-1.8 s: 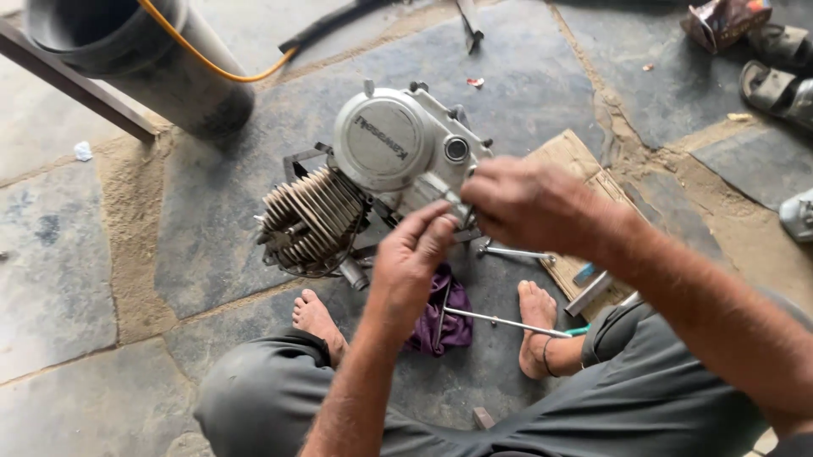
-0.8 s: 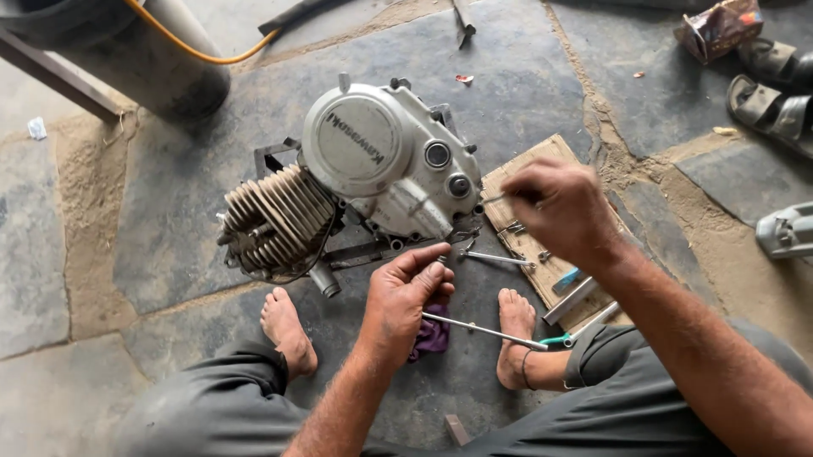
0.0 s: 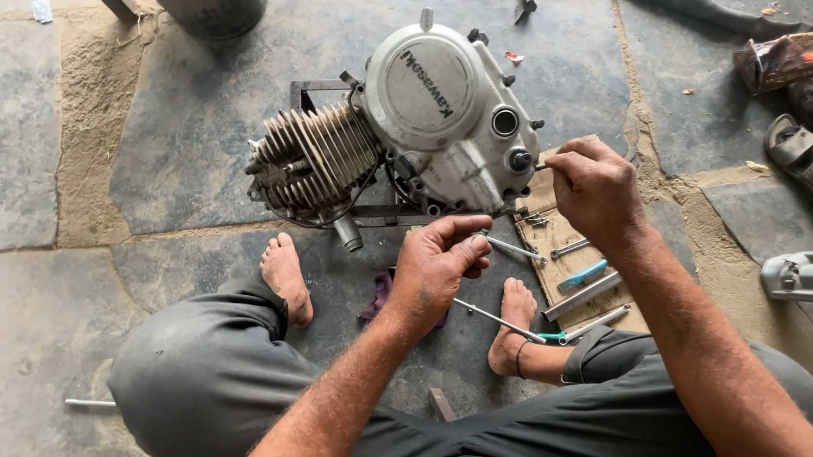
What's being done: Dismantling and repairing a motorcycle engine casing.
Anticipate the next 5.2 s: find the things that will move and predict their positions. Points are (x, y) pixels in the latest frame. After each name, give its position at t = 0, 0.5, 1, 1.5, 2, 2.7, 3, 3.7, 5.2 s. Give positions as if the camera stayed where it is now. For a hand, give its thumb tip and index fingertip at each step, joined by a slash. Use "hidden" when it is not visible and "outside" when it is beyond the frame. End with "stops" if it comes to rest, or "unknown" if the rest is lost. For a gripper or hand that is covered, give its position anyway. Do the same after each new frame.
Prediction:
small metal casing bolt: (483, 232) (485, 231) (483, 231) (484, 231) (491, 230) (502, 233) (503, 240) (514, 192) (520, 165)
left hand: (482, 238)/(489, 222) (487, 237)/(494, 220) (486, 236)/(494, 220) (487, 236)/(495, 220) (486, 233)/(491, 219) (507, 251)/(486, 192) (506, 247)/(486, 188) (432, 186)/(440, 177) (435, 179)/(446, 168)
right hand: (556, 164)/(549, 160) (549, 165)/(542, 161) (552, 167)/(542, 151) (544, 164)/(542, 158) (545, 165)/(555, 168) (517, 262)/(504, 240) (521, 253)/(511, 237) (520, 193)/(520, 188) (541, 227)/(547, 219)

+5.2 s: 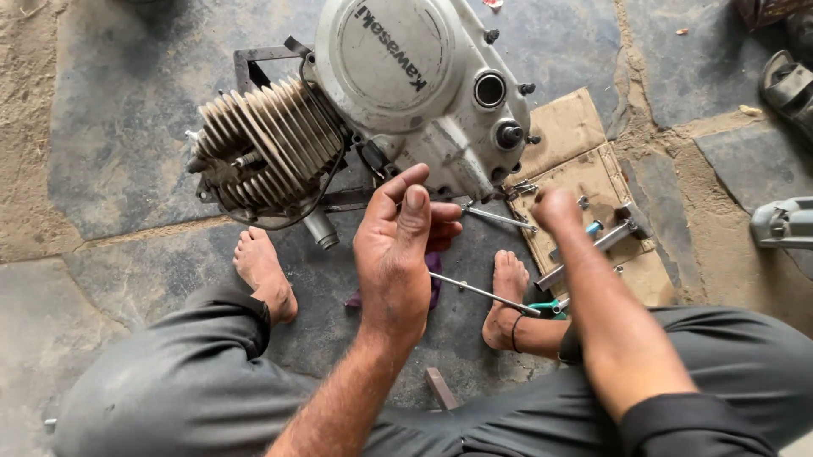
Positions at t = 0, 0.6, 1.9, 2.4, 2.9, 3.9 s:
left hand: (413, 195)/(426, 172) (402, 185)/(414, 177) (261, 195)/(310, 157) (269, 192)/(314, 149) (282, 191)/(329, 151) (374, 173)/(394, 160)
right hand: (532, 206)/(537, 196) (522, 217)/(525, 216) (463, 225)/(460, 221) (460, 220)/(456, 219) (482, 225)/(456, 218) (540, 207)/(531, 187)

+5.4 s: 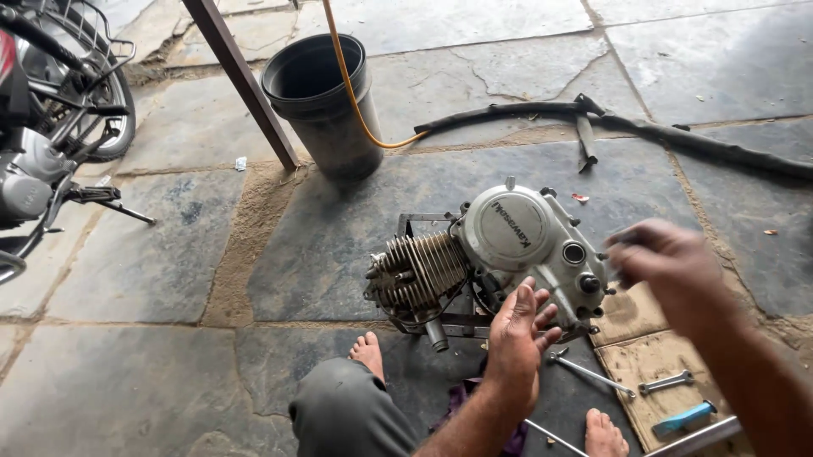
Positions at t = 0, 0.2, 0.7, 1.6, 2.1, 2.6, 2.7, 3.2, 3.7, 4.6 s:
small metal casing bolt: hidden hidden hidden (495, 278) (461, 282) (463, 292) (464, 294) (466, 305) stops
left hand: (521, 288)/(534, 282) (517, 316)/(549, 310) (491, 309)/(511, 306) (410, 246)/(424, 252) (416, 243)/(429, 245) (408, 239)/(424, 240) (410, 238)/(425, 239) (417, 242)/(433, 245) (442, 244)/(455, 254) (389, 246)/(398, 239)
right hand: (620, 258)/(614, 257) (550, 328)/(546, 319) (509, 321)/(511, 311) (515, 273)/(519, 266) (482, 278)/(484, 279) (488, 281)/(485, 285) (488, 278)/(485, 282) (497, 268)/(485, 266) (462, 254)/(458, 241) (477, 262)/(470, 257)

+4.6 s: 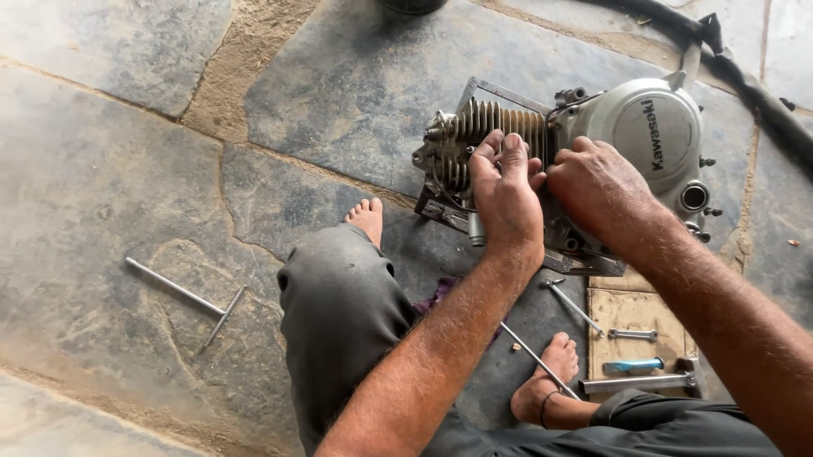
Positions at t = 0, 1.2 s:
left hand: (509, 138)/(505, 135) (502, 112)/(500, 109)
right hand: (572, 196)/(565, 189) (589, 191)/(581, 186)

